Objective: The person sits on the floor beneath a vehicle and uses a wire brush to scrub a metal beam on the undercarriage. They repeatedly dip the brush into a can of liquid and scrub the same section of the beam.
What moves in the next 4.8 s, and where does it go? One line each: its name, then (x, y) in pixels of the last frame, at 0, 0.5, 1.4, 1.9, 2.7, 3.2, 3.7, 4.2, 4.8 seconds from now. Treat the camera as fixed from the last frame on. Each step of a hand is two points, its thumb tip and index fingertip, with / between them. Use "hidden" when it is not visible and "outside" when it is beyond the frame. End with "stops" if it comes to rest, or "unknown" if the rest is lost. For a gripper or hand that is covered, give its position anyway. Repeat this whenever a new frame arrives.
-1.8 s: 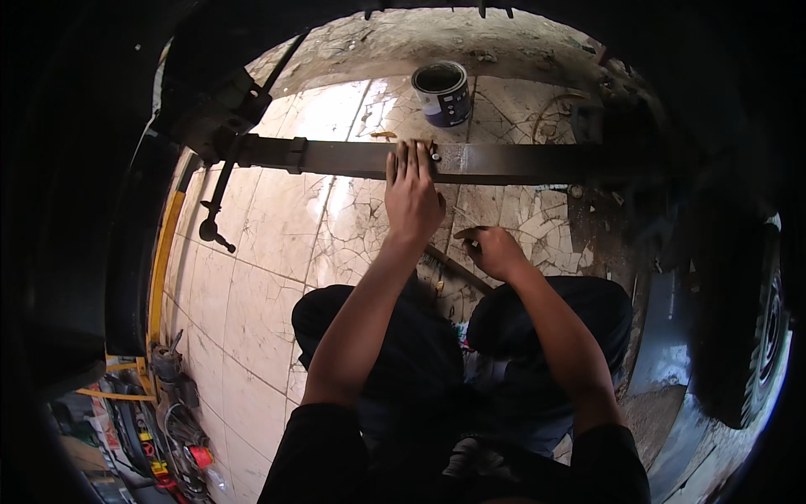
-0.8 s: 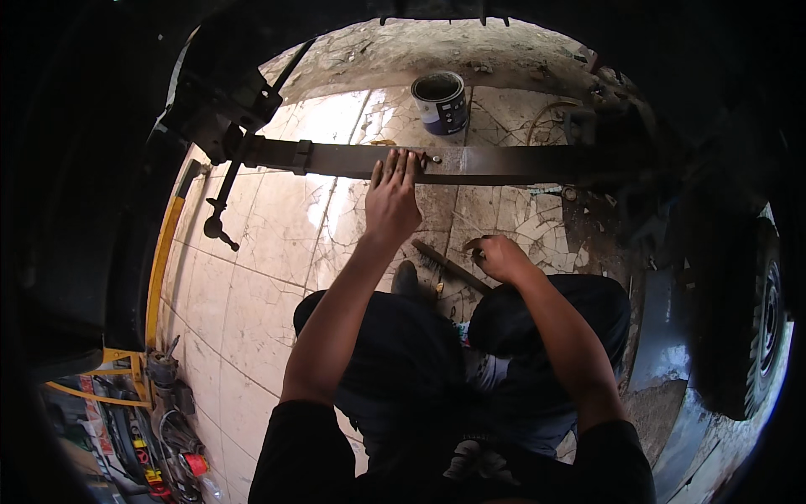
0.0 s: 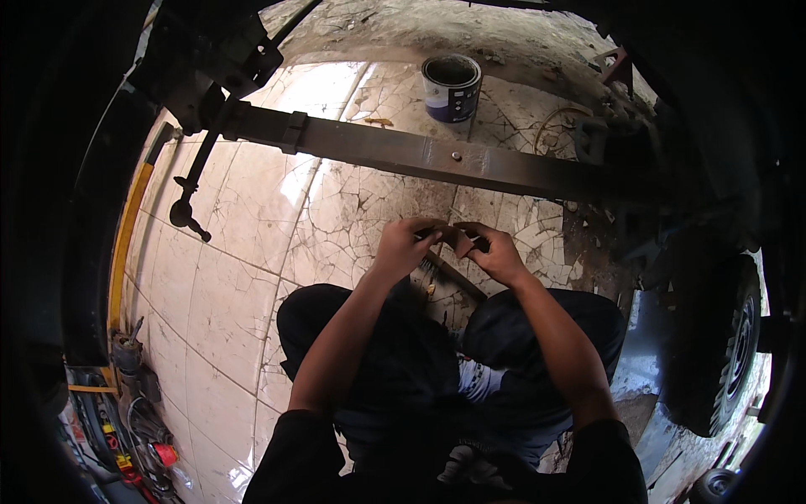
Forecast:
left hand: (439, 234)/(441, 221) (451, 235)/(450, 220) (450, 234)/(453, 228) (452, 239)/(453, 234) (454, 245)/(461, 240) (448, 238)/(454, 231) (450, 243)/(455, 237) (463, 241)/(468, 235) (455, 251)/(461, 234)
right hand: (463, 249)/(458, 227) (467, 238)/(464, 227) (470, 245)/(466, 238) (464, 251)/(464, 239) (463, 255)/(462, 246) (456, 258)/(461, 247) (458, 250)/(462, 247) (468, 241)/(468, 235) (464, 249)/(457, 240)

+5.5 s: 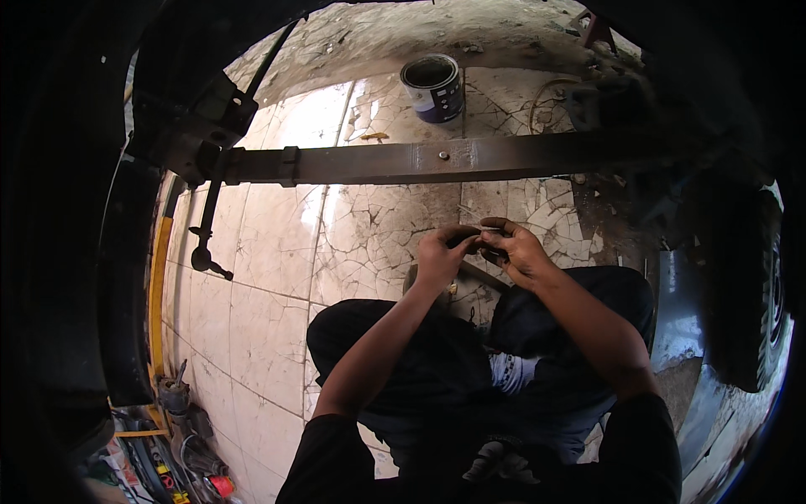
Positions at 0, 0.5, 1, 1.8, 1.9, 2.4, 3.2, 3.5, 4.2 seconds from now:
small piece of brown sandpaper: (485, 234) (478, 238) (479, 237) (478, 233) (477, 231) (441, 158) (412, 151) (420, 164) (403, 141)
left hand: (474, 238)/(474, 231) (469, 233)/(470, 227) (470, 235)/(471, 226) (469, 240)/(468, 230) (468, 239)/(468, 228) (389, 187)/(386, 187) (355, 172)/(375, 172) stops
right hand: (485, 231)/(481, 228) (483, 228)/(477, 230) (484, 225)/(479, 226) (478, 233)/(476, 230) (477, 234)/(474, 224) (435, 162)/(437, 153) (405, 156)/(405, 145) (414, 171)/(414, 159) (402, 144)/(400, 135)

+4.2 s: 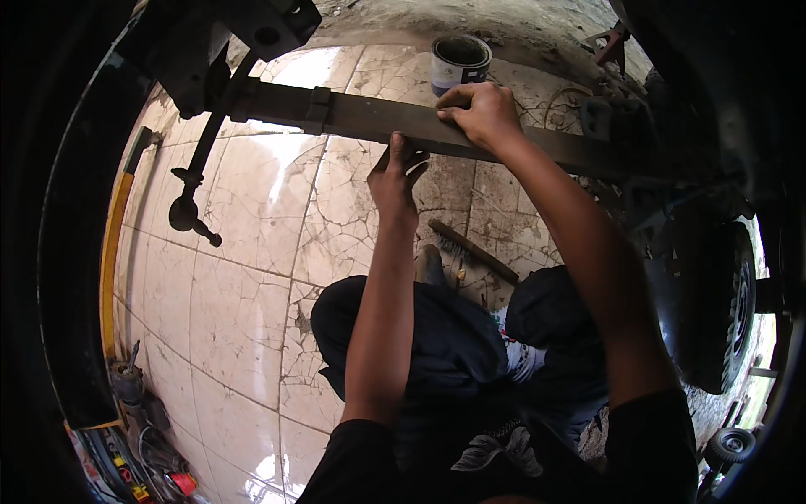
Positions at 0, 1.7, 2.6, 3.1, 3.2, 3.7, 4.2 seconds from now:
small piece of brown sandpaper: (446, 111) (430, 123) (543, 250) (492, 244) (486, 252) (494, 244) (500, 248)
left hand: (395, 134)/(408, 140) (420, 170)/(447, 174) (566, 211)/(562, 205) (489, 231)/(487, 221) (487, 231)/(486, 225) (492, 230)/(488, 216) (495, 228)/(493, 215)
right hand: (444, 114)/(442, 104) (425, 124)/(427, 119) (568, 226)/(559, 212) (501, 250)/(499, 229) (495, 249)/(490, 233) (504, 234)/(500, 222) (513, 223)/(506, 217)

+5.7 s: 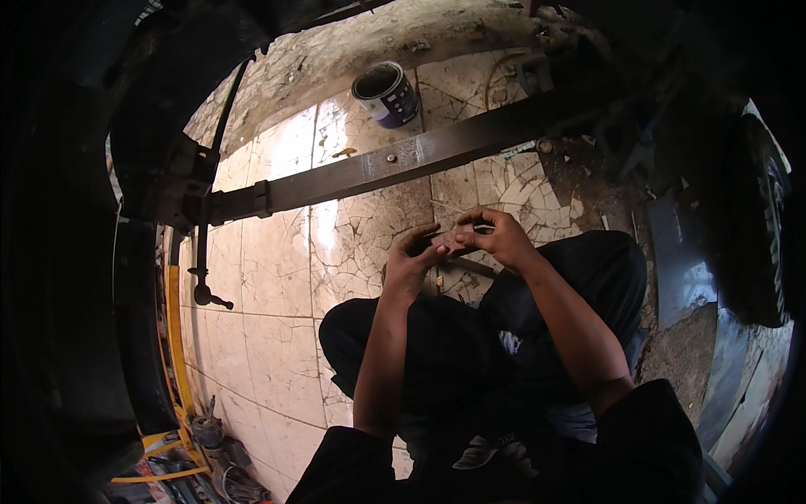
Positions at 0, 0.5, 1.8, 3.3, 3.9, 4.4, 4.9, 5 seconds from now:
small piece of brown sandpaper: (446, 241) (439, 240) (449, 236) (355, 174) (379, 170) (385, 156) (385, 164) (383, 155)
left hand: (442, 247)/(437, 229) (450, 247)/(442, 230) (447, 238)/(444, 224) (347, 179)/(352, 161) (394, 196)/(373, 161) (401, 190)/(374, 141) (398, 207)/(379, 153) (390, 195)/(372, 142)
right hand: (461, 233)/(460, 226) (460, 242)/(462, 231) (458, 235)/(457, 228) (465, 207)/(440, 221) (459, 219)/(453, 239) (453, 219)/(449, 229) (446, 232)/(450, 242) (447, 227)/(451, 240)

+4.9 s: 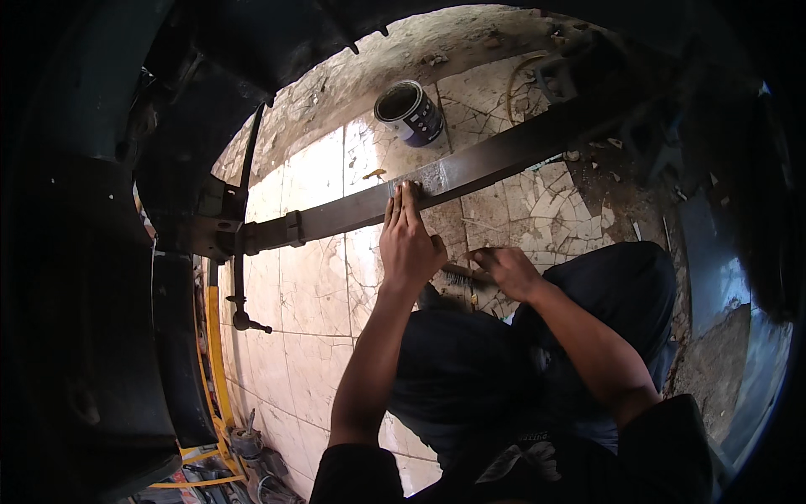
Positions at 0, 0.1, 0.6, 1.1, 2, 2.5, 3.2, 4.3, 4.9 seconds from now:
small piece of brown sandpaper: (411, 188) (408, 179) (404, 174) (402, 177) (397, 171) (393, 165) (383, 168) (379, 218) (467, 276)
left hand: (426, 230)/(403, 178) (418, 218)/(396, 167) (426, 220)/(400, 171) (423, 234)/(405, 183) (430, 223)/(407, 174) (426, 213)/(402, 165) (421, 216)/(403, 168) (388, 219)/(383, 218) (466, 272)/(464, 264)
right hand: (476, 252)/(480, 260) (477, 247)/(481, 258) (473, 249)/(474, 257) (472, 262)/(468, 250) (481, 243)/(479, 238) (469, 251)/(468, 238) (467, 256)/(469, 241) (465, 253)/(467, 241) (470, 265)/(469, 252)

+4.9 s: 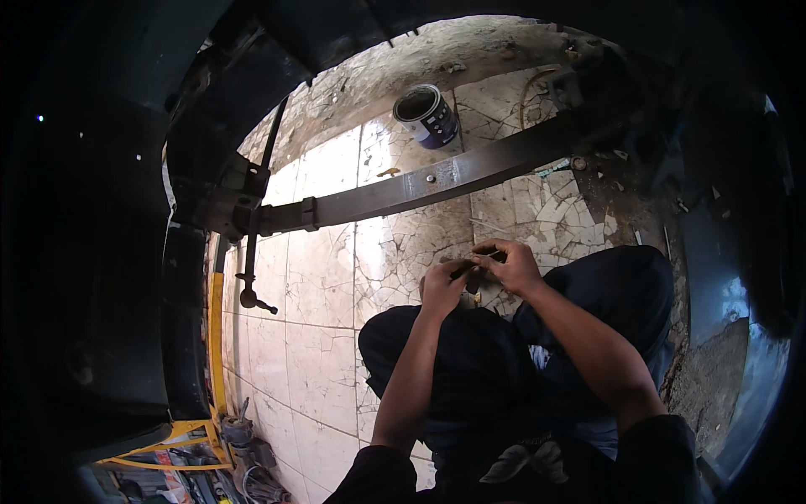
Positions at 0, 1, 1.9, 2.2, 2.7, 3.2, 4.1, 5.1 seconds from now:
small piece of brown sandpaper: (472, 273) (471, 273) (470, 262) (468, 261) (464, 267) (471, 258) (323, 214) (320, 204)
left hand: (472, 270)/(470, 262) (466, 258)/(473, 259) (470, 258)/(469, 247) (465, 257)/(464, 251) (459, 261)/(457, 252) (460, 256)/(464, 244) (328, 214)/(331, 210) (324, 199)/(328, 197)
right hand: (476, 262)/(476, 249) (477, 262)/(473, 253) (474, 259)/(473, 249) (473, 260)/(472, 251) (473, 275)/(466, 262) (473, 258)/(479, 247) (474, 262)/(474, 256) (482, 250)/(496, 210)

